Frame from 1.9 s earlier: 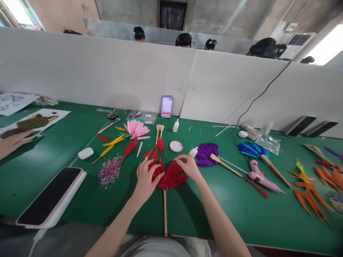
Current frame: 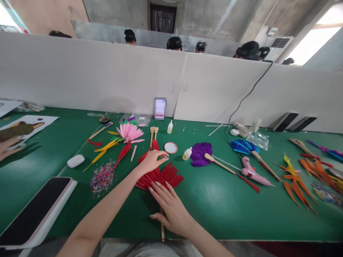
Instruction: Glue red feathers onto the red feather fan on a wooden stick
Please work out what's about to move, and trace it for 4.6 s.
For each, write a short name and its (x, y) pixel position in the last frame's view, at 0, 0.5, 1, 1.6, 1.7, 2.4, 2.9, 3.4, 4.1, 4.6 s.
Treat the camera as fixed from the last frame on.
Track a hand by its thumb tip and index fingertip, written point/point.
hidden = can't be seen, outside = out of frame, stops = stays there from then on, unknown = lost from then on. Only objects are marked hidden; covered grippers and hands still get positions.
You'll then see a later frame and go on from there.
left hand: (168, 159)/(168, 157) (174, 162)/(173, 160) (170, 164)/(167, 164) (167, 162)/(165, 160) (166, 158)/(165, 155) (174, 166)/(173, 162) (172, 167)/(172, 164) (173, 167)/(172, 165) (170, 168)/(167, 167) (171, 170)/(170, 169)
right hand: (153, 216)/(150, 190) (150, 212)/(149, 183) unknown

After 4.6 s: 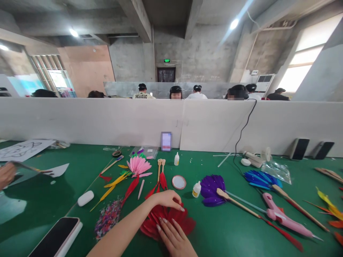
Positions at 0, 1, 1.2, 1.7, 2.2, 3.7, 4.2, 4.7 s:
left hand: (182, 210)/(180, 209) (189, 222)/(186, 214) (190, 221)/(187, 214) (190, 225)/(190, 216) (189, 223)/(188, 215) (191, 219)/(198, 217) (197, 216)/(198, 214) (197, 215)/(197, 213)
right hand: (163, 246)/(158, 228) (164, 237)/(157, 227) stops

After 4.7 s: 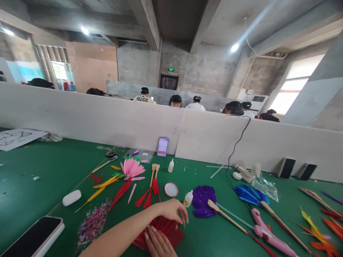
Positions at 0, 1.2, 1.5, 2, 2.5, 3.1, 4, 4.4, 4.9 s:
single red feather: (155, 188) (155, 188) (155, 188) (155, 188) (155, 188) (155, 188) (159, 196) (158, 185) (155, 184)
left hand: (187, 225)/(187, 223) (133, 187)/(132, 186) (137, 191)/(135, 188) (153, 190)/(151, 185) (160, 183)/(158, 178) (158, 178)/(157, 174) (162, 197)/(163, 191) (161, 186)/(161, 182) (160, 183)/(159, 183)

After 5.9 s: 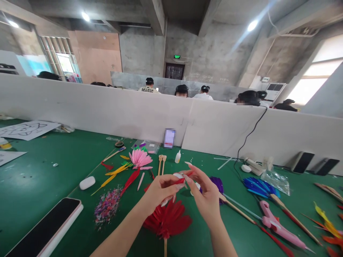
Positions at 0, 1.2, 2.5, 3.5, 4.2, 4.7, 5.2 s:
single red feather: (178, 181) (181, 156) (183, 156) (183, 161) (182, 160) (180, 166) (180, 166)
left hand: (183, 184)/(183, 186) (181, 170)/(182, 176) (183, 169)/(183, 180) (185, 172)/(186, 183) (185, 171)/(186, 180) (189, 185)/(184, 183) (178, 181)/(182, 186)
right hand: (187, 178)/(188, 164) (189, 165)/(191, 153) (192, 166)/(191, 156) (192, 168)/(191, 159) (191, 166)/(190, 162) (189, 169)/(187, 169) (188, 168)/(191, 162)

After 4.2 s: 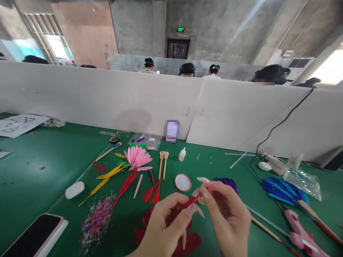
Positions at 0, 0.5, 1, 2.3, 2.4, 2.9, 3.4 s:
single red feather: (191, 202) (189, 209) (188, 199) (187, 198) (186, 198) (186, 205) (190, 217)
left hand: (194, 206)/(195, 212) (200, 223)/(193, 216) (183, 206)/(189, 211) (183, 206)/(183, 206) (183, 205)/(181, 208) (180, 209)/(176, 219) (179, 224)/(173, 235)
right hand: (203, 192)/(203, 187) (201, 197)/(198, 200) (198, 193)/(204, 182) (191, 194)/(189, 203) (191, 193)/(189, 202) (191, 200)/(189, 210) (193, 210)/(197, 217)

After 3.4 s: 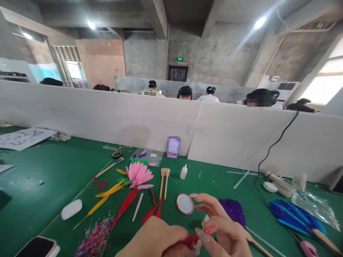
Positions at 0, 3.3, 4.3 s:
single red feather: (195, 238) (192, 230) hidden
left hand: (184, 248)/outside (185, 226)/(177, 245) unknown
right hand: (197, 230)/(202, 237) (198, 231)/(207, 243) unknown

